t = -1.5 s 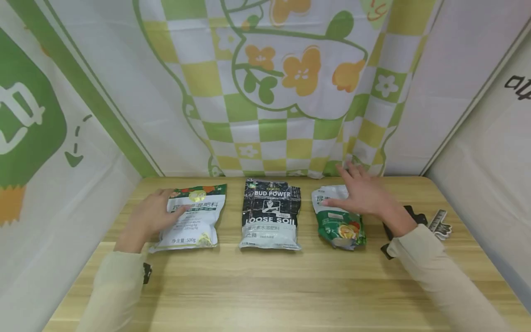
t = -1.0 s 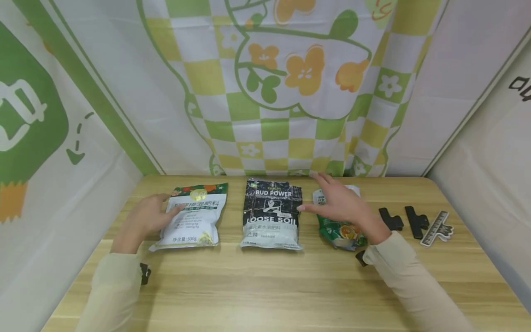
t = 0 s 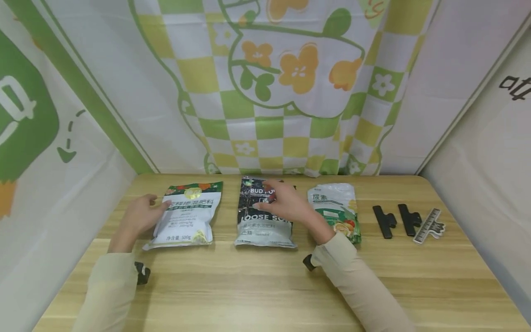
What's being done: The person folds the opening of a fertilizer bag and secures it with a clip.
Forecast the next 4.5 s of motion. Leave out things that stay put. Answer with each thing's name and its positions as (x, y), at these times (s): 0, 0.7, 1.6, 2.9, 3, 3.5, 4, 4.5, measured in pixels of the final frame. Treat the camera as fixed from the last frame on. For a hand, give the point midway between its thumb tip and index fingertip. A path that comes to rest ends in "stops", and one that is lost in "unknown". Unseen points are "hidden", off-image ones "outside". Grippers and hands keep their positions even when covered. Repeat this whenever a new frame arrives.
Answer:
left hand: (158, 197) (157, 204) (158, 208) (165, 215) (166, 214) (164, 210) (166, 209) (171, 203)
right hand: (251, 193) (228, 198) (204, 216) (198, 218) (198, 218) (197, 219) (201, 217) (207, 213)

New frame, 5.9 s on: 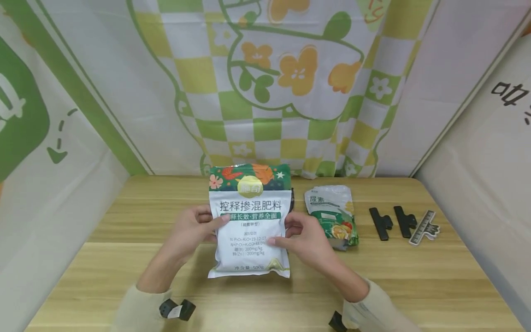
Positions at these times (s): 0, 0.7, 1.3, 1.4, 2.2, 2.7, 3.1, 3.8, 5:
white fertilizer bag with green floral top: (250, 223) (270, 232) (276, 242) (276, 242) (274, 247) (273, 240) (274, 237) (274, 239) (273, 245)
left hand: (223, 215) (240, 225) (248, 237) (248, 238) (245, 240) (244, 234) (250, 223) (249, 227) (240, 238)
right hand: (268, 235) (283, 241) (289, 250) (288, 251) (288, 253) (287, 246) (287, 230) (291, 224) (295, 234)

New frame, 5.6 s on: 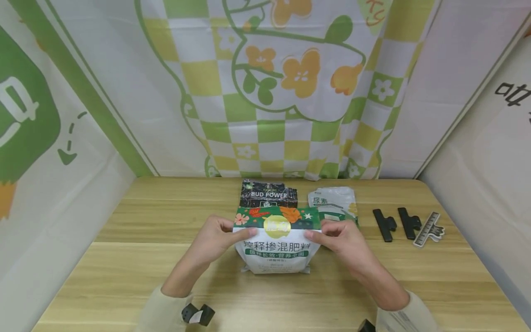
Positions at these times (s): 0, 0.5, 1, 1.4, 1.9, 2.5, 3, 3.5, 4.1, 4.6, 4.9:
white fertilizer bag with green floral top: (277, 247) (277, 249) (277, 247) (277, 246) (277, 248) (277, 248) (277, 248) (277, 251) (280, 255) (281, 259) (282, 259)
left hand: (238, 237) (235, 236) (247, 222) (252, 227) (251, 237) (250, 238) (249, 236) (248, 234) stops
right hand: (305, 240) (306, 241) (301, 228) (296, 233) (296, 235) (296, 235) (298, 233) (299, 232) stops

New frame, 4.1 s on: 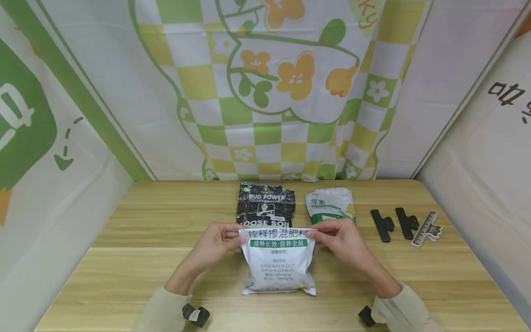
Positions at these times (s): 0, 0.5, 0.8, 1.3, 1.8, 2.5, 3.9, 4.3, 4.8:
right hand: (299, 232) (300, 233) (301, 234) (302, 235) (303, 234) (300, 231) (350, 208) (360, 208) (372, 210)

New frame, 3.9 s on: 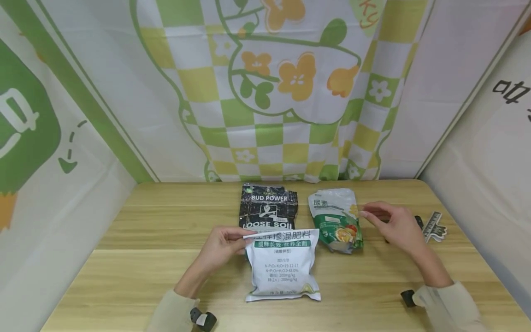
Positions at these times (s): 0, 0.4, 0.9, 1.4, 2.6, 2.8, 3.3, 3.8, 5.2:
black plastic clip: (386, 226) (386, 226) (386, 226) (386, 226) (382, 222) (380, 220) (370, 211) (355, 201) (309, 204)
right hand: (353, 209) (363, 208) (375, 211) (378, 224) (376, 213) (373, 212) (358, 205) (348, 195) (304, 202)

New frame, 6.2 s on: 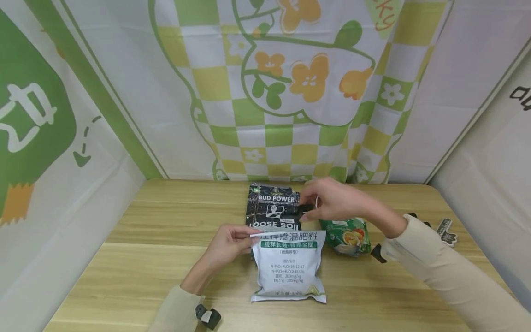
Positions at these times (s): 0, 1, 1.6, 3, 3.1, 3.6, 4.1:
black plastic clip: (304, 210) (296, 223) (294, 232) (290, 234) stops
right hand: (294, 216) (289, 223) (286, 229) (278, 232) (277, 232) (277, 232) (285, 226)

